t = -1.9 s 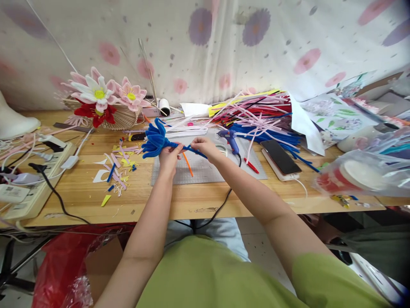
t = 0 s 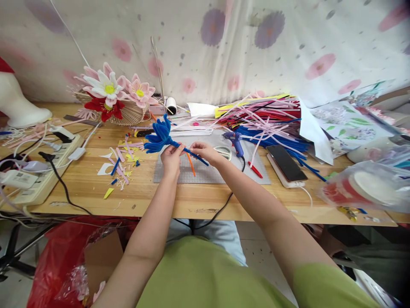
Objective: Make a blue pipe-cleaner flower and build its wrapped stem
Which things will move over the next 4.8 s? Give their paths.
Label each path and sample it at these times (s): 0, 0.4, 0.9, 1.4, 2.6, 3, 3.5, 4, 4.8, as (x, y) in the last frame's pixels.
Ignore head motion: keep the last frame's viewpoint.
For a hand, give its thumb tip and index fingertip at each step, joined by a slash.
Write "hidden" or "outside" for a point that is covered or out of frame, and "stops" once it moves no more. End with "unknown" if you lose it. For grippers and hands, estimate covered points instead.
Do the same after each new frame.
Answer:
blue pipe-cleaner flower: (162, 138) (159, 142) (159, 139) (160, 135) (161, 135) (163, 132) (172, 129) (172, 129) (162, 132)
short blue pipe-cleaner piece: hidden hidden hidden hidden hidden (201, 146) (198, 141) (206, 160) (206, 160)
left hand: (183, 145)/(182, 144) (180, 143)/(178, 145) (181, 142)/(179, 142) (182, 142)/(181, 140) (176, 138)/(177, 138) (170, 136)/(172, 139) (178, 142)/(179, 136) (185, 145)/(179, 140) (174, 139)/(172, 141)
right hand: (189, 150)/(191, 151) (187, 154)/(186, 150) (187, 149)/(187, 150) (184, 148)/(185, 149) (182, 153)/(184, 152) (205, 147)/(207, 149) (203, 147)/(200, 140) (186, 156)/(185, 158) (188, 152)/(186, 151)

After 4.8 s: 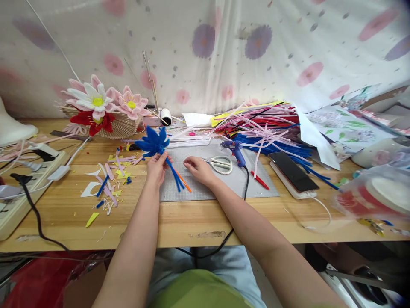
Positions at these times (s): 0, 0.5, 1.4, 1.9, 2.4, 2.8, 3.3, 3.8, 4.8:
blue pipe-cleaner flower: (156, 144) (161, 142) (163, 142) (163, 142) (164, 144) (162, 141) (159, 140) (169, 140) (166, 148)
long blue pipe cleaner: hidden hidden hidden hidden (301, 158) (309, 114) (181, 164) (192, 164) (206, 179)
left hand: (169, 151)/(167, 154) (165, 148)/(168, 152) (168, 150)/(171, 151) (168, 150)/(172, 152) (169, 152)/(172, 153) (170, 150)/(172, 148) (179, 158)/(170, 145) (185, 159)/(181, 159) (187, 160)/(186, 159)
right hand: (186, 164)/(183, 163) (242, 123)/(238, 119) (249, 139)/(246, 136) (266, 133)/(265, 131) (296, 149)/(293, 148) (259, 104)/(254, 104) (182, 162)/(179, 163) (186, 164)/(185, 164) (185, 160)/(190, 159)

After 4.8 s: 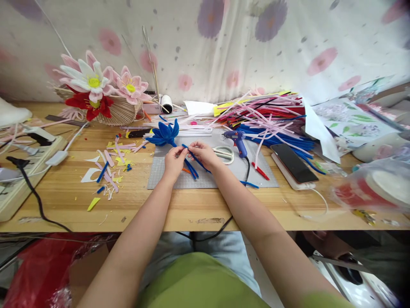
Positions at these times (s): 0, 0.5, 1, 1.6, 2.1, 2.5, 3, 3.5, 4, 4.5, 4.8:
blue-purple hot glue gun: (238, 140) (236, 139) (230, 133) (208, 150) (208, 150) (208, 150) (206, 151) (207, 150) (238, 136) (239, 140) (240, 143)
long blue pipe cleaner: (206, 169) (168, 199) (164, 207) (164, 205) (164, 205) (163, 205) (164, 205) (164, 205) (169, 202) (190, 195) (202, 190)
left hand: (188, 149)/(187, 148) (169, 144)/(172, 146) (185, 158)/(185, 159) (183, 157)/(181, 159) (182, 158)/(181, 160) (182, 158)/(181, 159) (182, 158)/(181, 160) (183, 158)/(181, 160) (181, 152)/(182, 154) (176, 146)/(177, 145) (180, 145)/(179, 145)
right hand: (186, 148)/(191, 148) (231, 151)/(241, 157) (221, 139)/(220, 142) (203, 157)/(204, 157) (203, 157)/(203, 154) (203, 156)/(204, 154) (202, 159)/(201, 154) (203, 157)/(203, 154) (229, 140)/(232, 144) unknown

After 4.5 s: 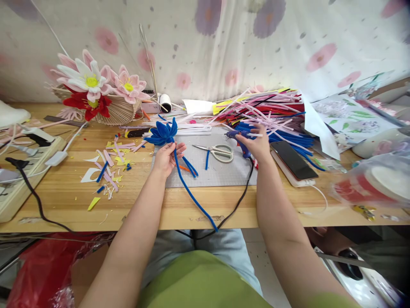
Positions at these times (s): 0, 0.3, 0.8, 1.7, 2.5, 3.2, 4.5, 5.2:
blue pipe-cleaner flower: (164, 135) (164, 135) (163, 134) (165, 128) (171, 128) (174, 127) (165, 128) (161, 135)
long blue pipe cleaner: (190, 193) (202, 188) (207, 182) (229, 160) (229, 161) (230, 160) (226, 164) (223, 174)
left hand: (176, 145)/(177, 144) (179, 143)/(178, 144) (182, 144)/(180, 143) (183, 147)/(179, 148) (187, 150)/(181, 150) (191, 154)/(184, 150) (185, 147)/(180, 144) (188, 145)/(178, 145)

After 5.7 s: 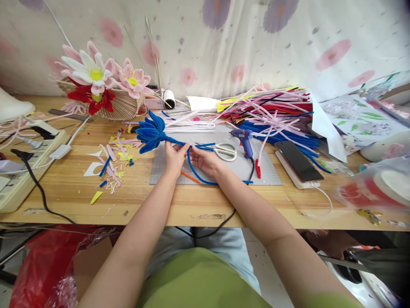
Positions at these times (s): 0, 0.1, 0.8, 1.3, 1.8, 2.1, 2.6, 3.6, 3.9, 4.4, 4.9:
blue pipe-cleaner flower: (154, 133) (156, 133) (157, 139) (152, 142) (152, 141) (153, 141) (160, 136) (164, 136) (162, 135) (142, 141) (158, 132)
long blue pipe cleaner: (206, 182) (206, 182) (212, 182) (240, 183) (233, 175) (225, 169) (232, 164) (251, 174) (223, 169) (185, 155) (202, 143)
left hand: (191, 143)/(178, 140) (192, 143)/(179, 140) (192, 145)/(181, 142) (188, 145)/(179, 143) (188, 146)/(184, 146) (188, 147)/(184, 147) (194, 147)/(189, 147) (197, 149)/(194, 148) (197, 146)/(193, 147) (176, 139)/(173, 141) (193, 147)/(188, 147)
right hand: (191, 146)/(188, 150) (192, 145)/(188, 149) (194, 146)/(191, 149) (187, 156)/(185, 158) (187, 157)/(185, 160) (186, 158)/(185, 159) (195, 147)/(194, 147) (198, 151)/(196, 157) (197, 153)/(195, 161) (186, 159)/(184, 166) (207, 139)/(206, 145)

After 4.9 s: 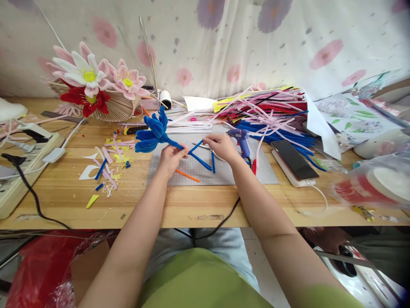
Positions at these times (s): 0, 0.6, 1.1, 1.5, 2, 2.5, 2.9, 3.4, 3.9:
blue pipe-cleaner flower: (154, 133) (143, 139) (144, 140) (153, 136) (140, 139) (138, 142) (147, 136) (143, 135) (136, 141)
long blue pipe cleaner: (199, 144) (229, 162) (218, 165) (199, 145) (224, 162) (215, 160) (197, 142) (226, 152) (216, 160)
left hand: (190, 148)/(185, 148) (179, 141)/(175, 141) (180, 145)/(175, 145) (189, 150)/(184, 148) (180, 145)/(174, 144) (176, 142)/(171, 142) (183, 146)/(178, 144) (180, 145)/(175, 144) (176, 142)/(171, 143)
right hand: (204, 140)/(203, 146) (193, 151)/(192, 158) (180, 165)/(185, 171) (202, 142)/(202, 148) (185, 156)/(186, 161) (181, 161)/(183, 166) (199, 140)/(199, 146) (190, 148)/(193, 153) (185, 163)/(187, 165)

